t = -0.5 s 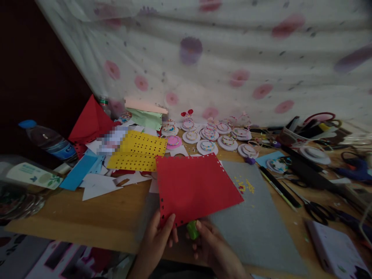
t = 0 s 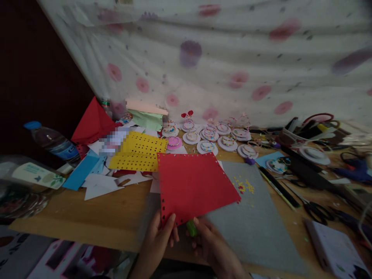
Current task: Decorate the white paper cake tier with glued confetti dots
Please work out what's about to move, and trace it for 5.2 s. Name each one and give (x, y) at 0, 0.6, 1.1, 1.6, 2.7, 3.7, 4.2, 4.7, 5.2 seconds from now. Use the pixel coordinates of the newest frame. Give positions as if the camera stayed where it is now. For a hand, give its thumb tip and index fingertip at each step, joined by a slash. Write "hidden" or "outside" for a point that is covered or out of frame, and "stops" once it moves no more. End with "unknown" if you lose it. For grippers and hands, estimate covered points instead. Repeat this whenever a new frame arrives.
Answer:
red paper sheet with punched edges: (194, 186) (197, 184) (192, 186) (190, 187) (191, 187) (191, 187) (191, 185) (190, 185) (187, 184)
left hand: (177, 213)/(176, 217) (180, 211)/(177, 216) (174, 212)/(171, 217) (174, 212)/(173, 216) (176, 213)/(175, 216) (175, 213)/(174, 216) (182, 220)/(176, 212) (184, 223)/(178, 212) (182, 222)/(176, 210)
right hand: (195, 217)/(189, 226) (193, 216)/(185, 226) (195, 217)/(184, 224) (192, 216)/(180, 222) (194, 214)/(185, 224) (192, 215)/(183, 223) (194, 216)/(186, 222) (197, 219)/(190, 221) (198, 219)/(192, 220)

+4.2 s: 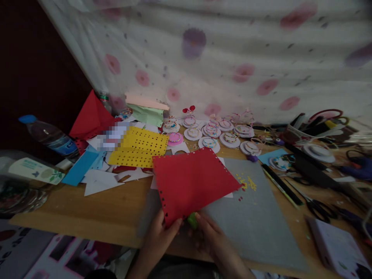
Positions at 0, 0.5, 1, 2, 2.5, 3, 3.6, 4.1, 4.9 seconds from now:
red paper sheet with punched edges: (192, 181) (191, 181) (188, 180) (187, 179) (185, 179) (188, 176) (190, 184) (184, 184) (186, 184)
left hand: (183, 216)/(177, 208) (185, 219)/(179, 208) (183, 219)/(177, 206) (183, 218)/(179, 206) (183, 218)/(179, 207) (183, 221)/(179, 210) (186, 224)/(182, 216) (181, 223)/(177, 211) (192, 236)/(187, 217)
right hand: (195, 212)/(187, 218) (198, 216)/(191, 217) (199, 216)/(193, 217) (198, 214)/(190, 219) (197, 211)/(192, 214) (197, 215)/(194, 211) (198, 216)/(193, 214) (193, 214)/(189, 217) (192, 216)/(187, 215)

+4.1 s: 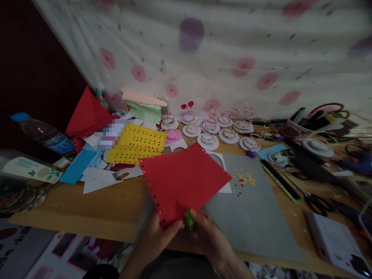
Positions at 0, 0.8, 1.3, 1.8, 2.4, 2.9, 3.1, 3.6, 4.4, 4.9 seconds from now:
red paper sheet with punched edges: (183, 181) (185, 181) (183, 182) (181, 170) (182, 170) (188, 172) (208, 190) (204, 186) stops
small green craft punch: (189, 219) (189, 217) (182, 216) (197, 205) (200, 217) (203, 228) (193, 231) (198, 228) (197, 223) (194, 223)
left hand: (179, 219)/(176, 208) (190, 232)/(186, 213) (190, 208)/(191, 219) (165, 185)/(171, 181) (167, 193)/(163, 188) (170, 203)/(169, 207) (182, 211)/(176, 207) (183, 211)/(173, 198) (183, 217)/(177, 205) (184, 216)/(177, 209)
right hand: (192, 210)/(188, 213) (190, 212)/(185, 212) (186, 211)/(187, 220) (204, 201)/(196, 200) (244, 178)/(241, 179) (205, 231)/(197, 221) (189, 232)/(183, 224) (197, 230)/(194, 222) (199, 220)/(196, 217) (198, 217)/(195, 218)

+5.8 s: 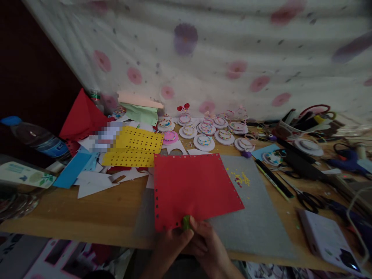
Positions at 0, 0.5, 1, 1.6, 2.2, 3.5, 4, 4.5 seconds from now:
red paper sheet with punched edges: (194, 188) (190, 185) (179, 176) (179, 184) (181, 182) (184, 184) (181, 187) (178, 186)
small green craft punch: (186, 222) (185, 219) (213, 210) (240, 186) (192, 229) (192, 221) (190, 220) (186, 215)
left hand: (191, 226)/(189, 217) (182, 206)/(189, 211) (170, 185)/(175, 181) (170, 204)/(168, 204) (174, 205)/(170, 233) (181, 215)/(177, 245) (191, 228)/(186, 222) (179, 204)/(189, 210)
right hand: (191, 218)/(198, 235) (189, 212)/(197, 231) (218, 207)/(209, 205) (237, 175)/(233, 176) (192, 234)/(190, 228) (196, 217)/(192, 219) (192, 218)/(194, 224) (187, 213)/(186, 219)

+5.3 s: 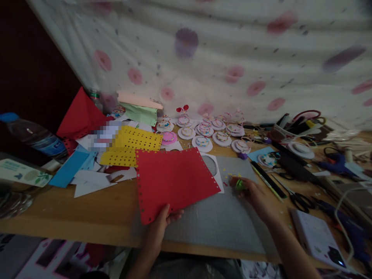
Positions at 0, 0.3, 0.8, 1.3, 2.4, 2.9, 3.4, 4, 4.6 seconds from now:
red paper sheet with punched edges: (173, 181) (174, 182) (176, 181) (174, 181) (181, 184) (184, 183) (177, 183) (169, 182) (167, 182)
small green craft punch: (239, 184) (246, 188) (232, 202) (188, 223) (193, 221) (193, 221) (185, 215) (188, 221) (234, 182)
left hand: (172, 201)/(175, 203) (174, 201)/(178, 205) (172, 200)/(179, 220) (173, 209)/(171, 247) (182, 214)/(177, 253) (185, 217)/(178, 254) unknown
right hand: (240, 180)/(234, 179) (243, 180)/(236, 183) (239, 203)/(225, 195) (187, 227)/(184, 222) (195, 220)/(191, 215) (196, 215)/(195, 213) (188, 211)/(189, 213) (191, 217)/(187, 217) (235, 176)/(228, 177)

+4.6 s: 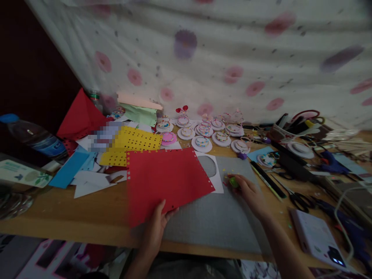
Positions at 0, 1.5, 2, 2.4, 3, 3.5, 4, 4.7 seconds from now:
red paper sheet with punched edges: (166, 182) (170, 178) (178, 182) (179, 182) (175, 184) (165, 184) stops
small green craft punch: (233, 182) (194, 217) (194, 214) (193, 213) (187, 212) (232, 186) stops
left hand: (167, 200)/(164, 196) (176, 203)/(180, 236) (181, 209)/(181, 243) (183, 211)/(181, 219) (176, 198)/(184, 202) (169, 200)/(170, 198) stops
right hand: (234, 176)/(227, 177) (194, 219)/(192, 213) (196, 210)/(192, 206) (196, 210)/(193, 207) (188, 210)/(185, 208) (230, 184)/(225, 180) (234, 182)/(229, 175) (234, 181)/(231, 179)

